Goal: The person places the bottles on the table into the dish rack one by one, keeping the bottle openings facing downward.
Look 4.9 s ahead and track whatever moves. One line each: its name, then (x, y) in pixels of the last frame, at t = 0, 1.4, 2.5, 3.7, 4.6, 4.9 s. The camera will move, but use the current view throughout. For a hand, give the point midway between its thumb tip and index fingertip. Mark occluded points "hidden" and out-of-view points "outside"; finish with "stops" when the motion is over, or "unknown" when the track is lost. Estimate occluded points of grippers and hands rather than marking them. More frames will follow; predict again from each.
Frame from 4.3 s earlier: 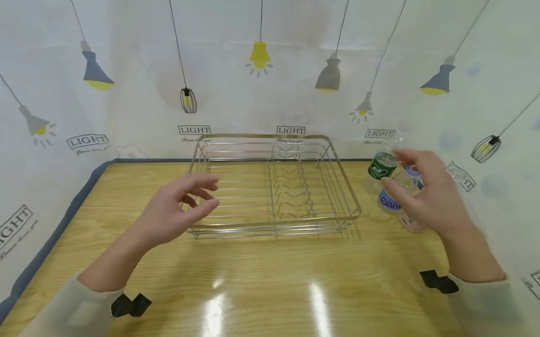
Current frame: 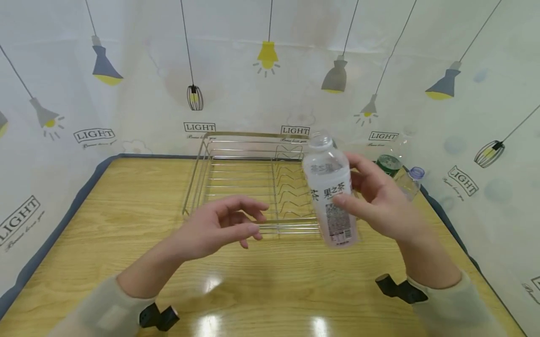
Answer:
pink and white labeled tea bottle: (331, 194) (265, 180) (272, 188) (285, 220) (283, 210) (283, 206)
left hand: (265, 216) (247, 177) (253, 189) (262, 224) (273, 229) (275, 227)
right hand: (330, 178) (308, 190) (308, 195) (313, 194) (302, 197) (295, 199)

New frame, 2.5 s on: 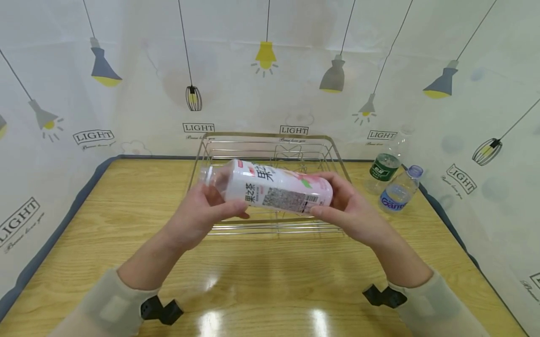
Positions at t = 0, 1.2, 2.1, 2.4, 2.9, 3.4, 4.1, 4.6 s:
pink and white labeled tea bottle: (270, 187) (284, 219) (281, 209) (281, 206) (284, 206) (287, 203) (300, 190) (298, 179)
left hand: (252, 189) (261, 224) (272, 228) (274, 226) (278, 225) (278, 223) (205, 196) (194, 202)
right hand: (307, 194) (311, 193) (301, 196) (293, 198) (290, 200) (290, 199) (304, 186) (302, 175)

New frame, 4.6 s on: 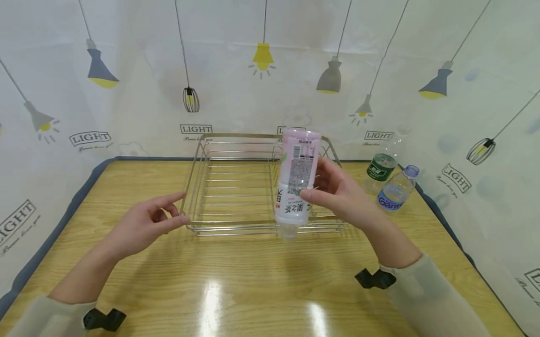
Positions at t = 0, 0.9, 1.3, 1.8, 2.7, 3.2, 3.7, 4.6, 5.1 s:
pink and white labeled tea bottle: (296, 180) (260, 129) (245, 118) (224, 122) (213, 141) stops
right hand: (300, 176) (265, 129) (250, 119) (232, 124) (221, 141) (222, 143) (223, 144) (235, 141) (258, 146)

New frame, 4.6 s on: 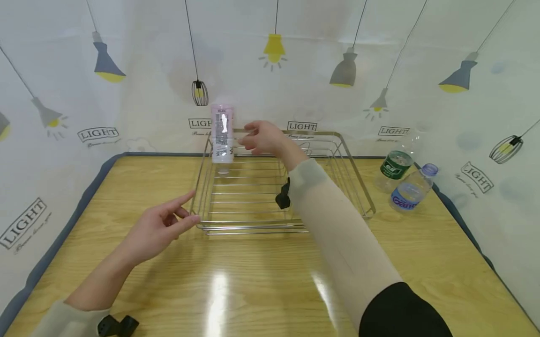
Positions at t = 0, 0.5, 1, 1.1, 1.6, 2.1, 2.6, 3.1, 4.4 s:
clear bottle with blue label: (413, 189) (413, 189) (413, 189) (413, 189) (413, 189) (413, 189) (412, 188) (413, 185) (332, 202)
left hand: (203, 202) (200, 199) (218, 202) (222, 202) (234, 213) (244, 225) (248, 229) (247, 229) (259, 218)
right hand: (244, 137) (269, 144) (300, 180) (305, 186) (339, 191) (427, 168) (414, 184) (406, 182) (331, 198)

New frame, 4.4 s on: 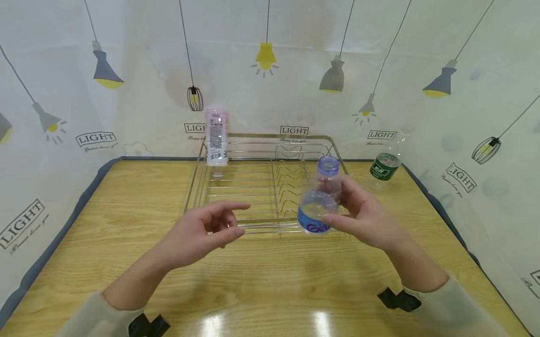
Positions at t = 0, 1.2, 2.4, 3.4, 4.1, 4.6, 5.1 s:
clear bottle with blue label: (320, 200) (273, 211) (271, 207) (273, 195) (279, 196) (279, 196) (285, 192)
left hand: (250, 217) (267, 205) (253, 205) (262, 206) (273, 210) (272, 209) (232, 196)
right hand: (319, 197) (285, 214) (295, 206) (295, 203) (285, 190) (283, 192) (290, 189)

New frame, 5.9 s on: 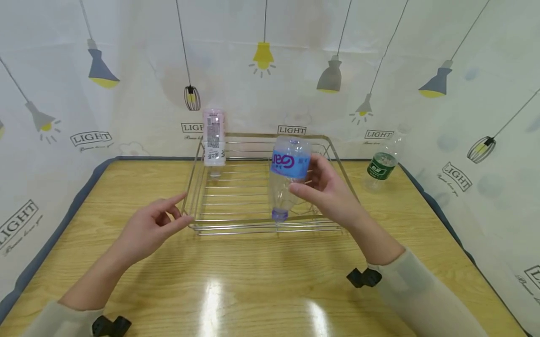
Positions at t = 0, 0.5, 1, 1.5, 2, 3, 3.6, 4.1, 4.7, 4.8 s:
clear bottle with blue label: (287, 176) (285, 153) (257, 122) (244, 134) (238, 149) stops
right hand: (293, 173) (289, 148) (263, 119) (250, 133) (243, 147) (251, 142) (277, 152) (310, 186) (341, 182) (352, 177)

